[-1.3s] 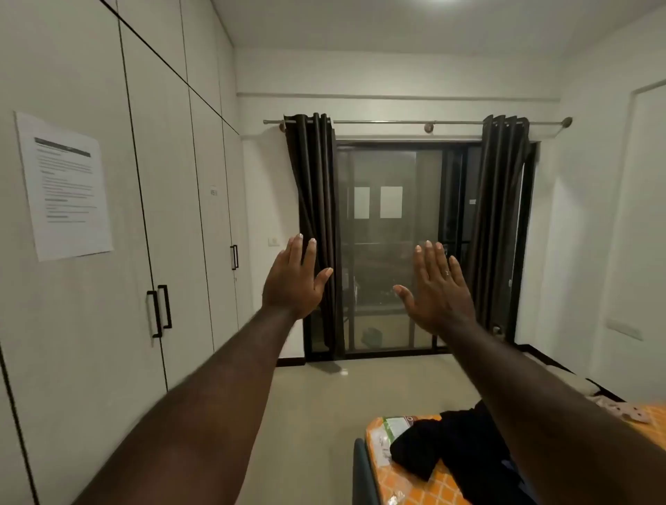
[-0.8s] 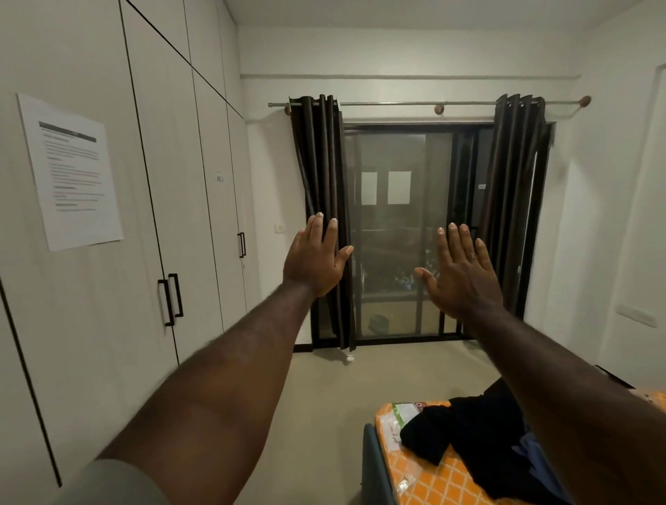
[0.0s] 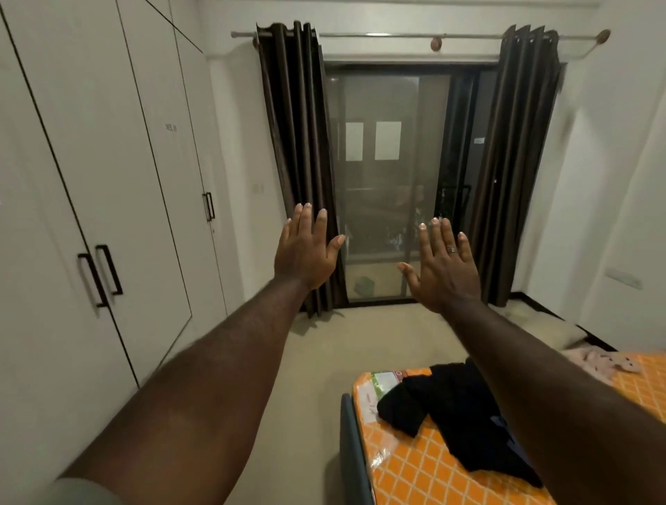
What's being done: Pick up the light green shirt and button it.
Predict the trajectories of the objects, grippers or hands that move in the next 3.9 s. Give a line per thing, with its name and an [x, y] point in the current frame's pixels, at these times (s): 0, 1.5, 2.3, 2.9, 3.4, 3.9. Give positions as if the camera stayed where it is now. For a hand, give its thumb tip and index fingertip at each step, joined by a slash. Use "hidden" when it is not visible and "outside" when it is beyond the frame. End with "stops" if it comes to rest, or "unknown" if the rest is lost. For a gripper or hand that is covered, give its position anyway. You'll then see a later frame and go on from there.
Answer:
left hand: [339, 235]/[320, 210] [430, 417]/[414, 393] [520, 460]/[498, 431] [554, 446]/[530, 415] [473, 433]/[454, 412] [495, 438]/[475, 416]
right hand: [404, 259]/[428, 225] [441, 413]/[448, 383] [551, 472]/[549, 428] [561, 456]/[561, 415] [488, 439]/[486, 408] [503, 443]/[502, 415]

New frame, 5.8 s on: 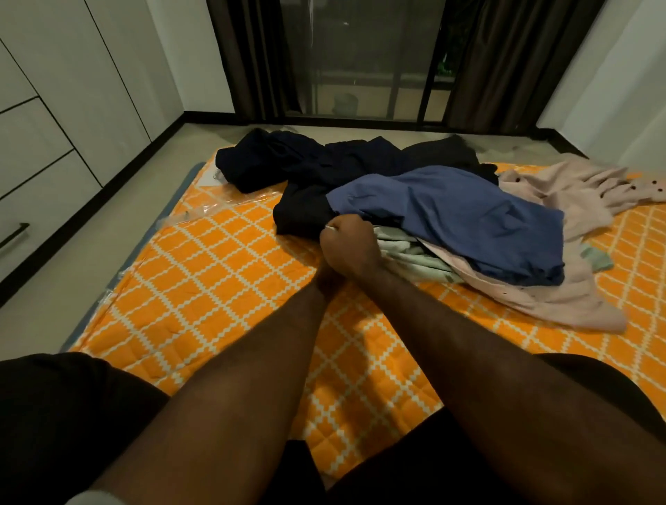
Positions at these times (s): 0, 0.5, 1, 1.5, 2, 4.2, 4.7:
light green shirt: [401, 253] [338, 236] [315, 235] [317, 242] [281, 245] [282, 264] [270, 260]
right hand: [327, 236]/[334, 246] [367, 232]/[363, 237] [340, 267]/[358, 236] [354, 241]/[355, 236] [314, 259]/[309, 232] [327, 309]/[341, 254] [295, 241]/[284, 236]

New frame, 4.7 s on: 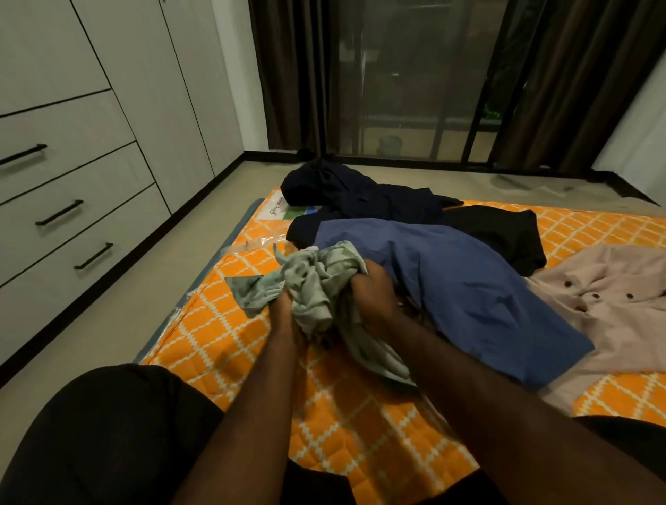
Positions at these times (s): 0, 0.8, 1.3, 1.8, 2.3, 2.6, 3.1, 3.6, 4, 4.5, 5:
light green shirt: [321, 292] [325, 311] [278, 319] [309, 330] [255, 318] stops
blue garment: [458, 286] [458, 286] [458, 286] [469, 270] [461, 271] [478, 277] [601, 319] [581, 318] stops
dark navy garment: [359, 195] [359, 195] [359, 195] [359, 195] [369, 198] [378, 202] [447, 236] [442, 233] [443, 231] [444, 231] [462, 227]
right hand: [348, 277]/[337, 271] [347, 306]/[362, 299] [338, 319]/[349, 294] [343, 293]/[341, 255] [355, 270]/[364, 229] [378, 268]/[378, 241] [490, 306]/[498, 297] [392, 273]/[394, 236] [390, 274]/[401, 241] [399, 268]/[406, 247] [408, 227]/[412, 224]

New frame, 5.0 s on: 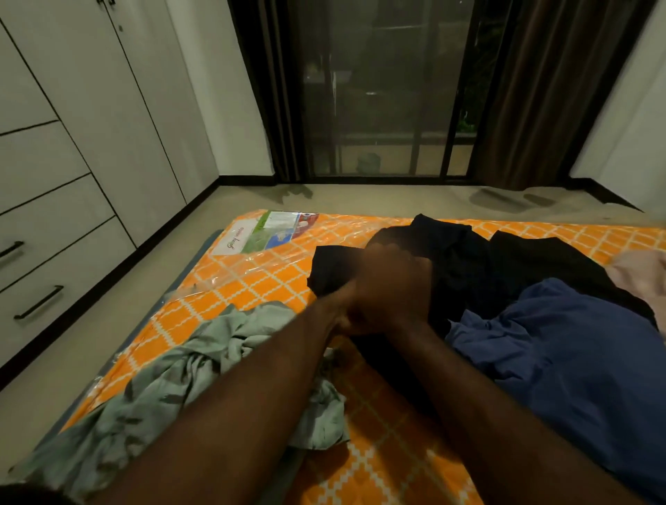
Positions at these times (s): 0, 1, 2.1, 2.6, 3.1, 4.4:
light green shirt: [193, 375] [193, 375] [193, 375] [193, 375] [269, 400] [295, 361]
dark navy garment: [427, 266] [417, 277] [466, 301] [504, 324] [485, 324] [485, 324]
left hand: [386, 284]/[397, 297] [366, 306]/[370, 313] [459, 309]/[454, 317] [470, 344]/[468, 352] [288, 324]/[288, 314] [228, 360]/[199, 351]
right hand: [366, 266]/[371, 261] [389, 308]/[401, 283] [423, 328]/[449, 303] unknown

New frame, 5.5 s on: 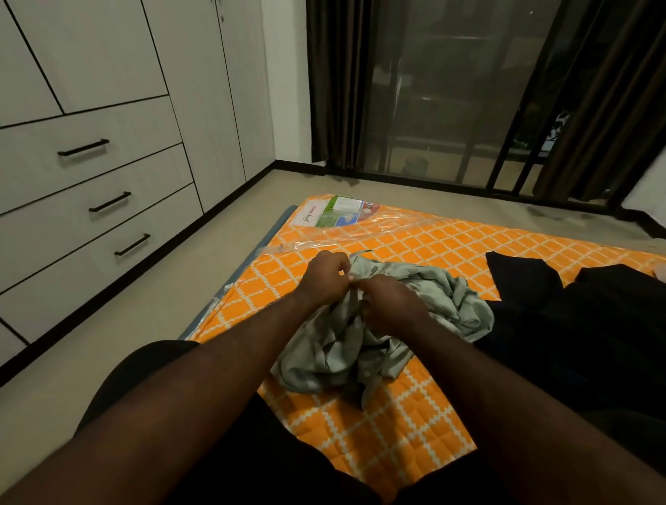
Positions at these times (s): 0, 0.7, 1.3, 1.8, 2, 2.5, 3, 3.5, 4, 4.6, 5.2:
light green shirt: [359, 328] [363, 331] [380, 336] [366, 329] [374, 326] [374, 329] [375, 333] [373, 334] [371, 317] [372, 322] [380, 331]
left hand: [351, 278]/[345, 276] [357, 282]/[377, 251] [367, 273]/[378, 256] [340, 253]/[349, 241] [334, 252]/[341, 240] [336, 268]/[344, 237] [363, 287]/[373, 274] [354, 267]/[353, 265] [329, 272]/[332, 266] [348, 276]/[361, 252] [371, 296]/[381, 263]
right hand: [360, 301]/[349, 281] [372, 269]/[372, 262] [385, 270]/[375, 269] [369, 262]/[386, 266] [350, 291]/[360, 289] [388, 301]/[376, 296] [392, 285]/[385, 287] [372, 280]/[377, 277] [413, 259]/[403, 248] [405, 270]/[399, 274] [357, 311]/[372, 285]

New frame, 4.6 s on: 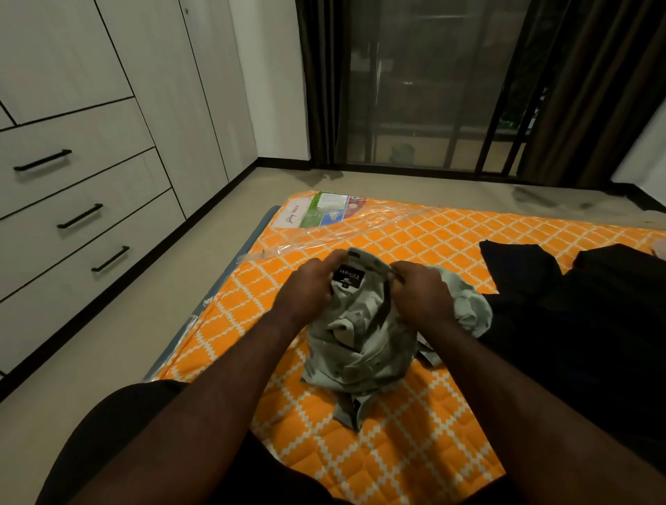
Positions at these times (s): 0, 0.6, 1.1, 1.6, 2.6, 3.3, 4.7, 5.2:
light green shirt: [364, 328] [374, 337] [374, 290] [362, 282] [338, 348] [333, 343] [338, 347] [333, 349]
left hand: [333, 282]/[345, 255] [359, 303]/[368, 266] [349, 163]/[377, 113] [357, 160]/[358, 146] [356, 307]/[370, 267] [370, 335]/[370, 283] [366, 304]/[360, 295] [357, 288]/[349, 291]
right hand: [394, 272]/[388, 276] [346, 321]/[360, 290] [385, 189]/[396, 166] [407, 170]/[422, 138] [393, 303]/[395, 284] [392, 290]/[385, 285] [382, 299]/[403, 282] [371, 292]/[374, 282]

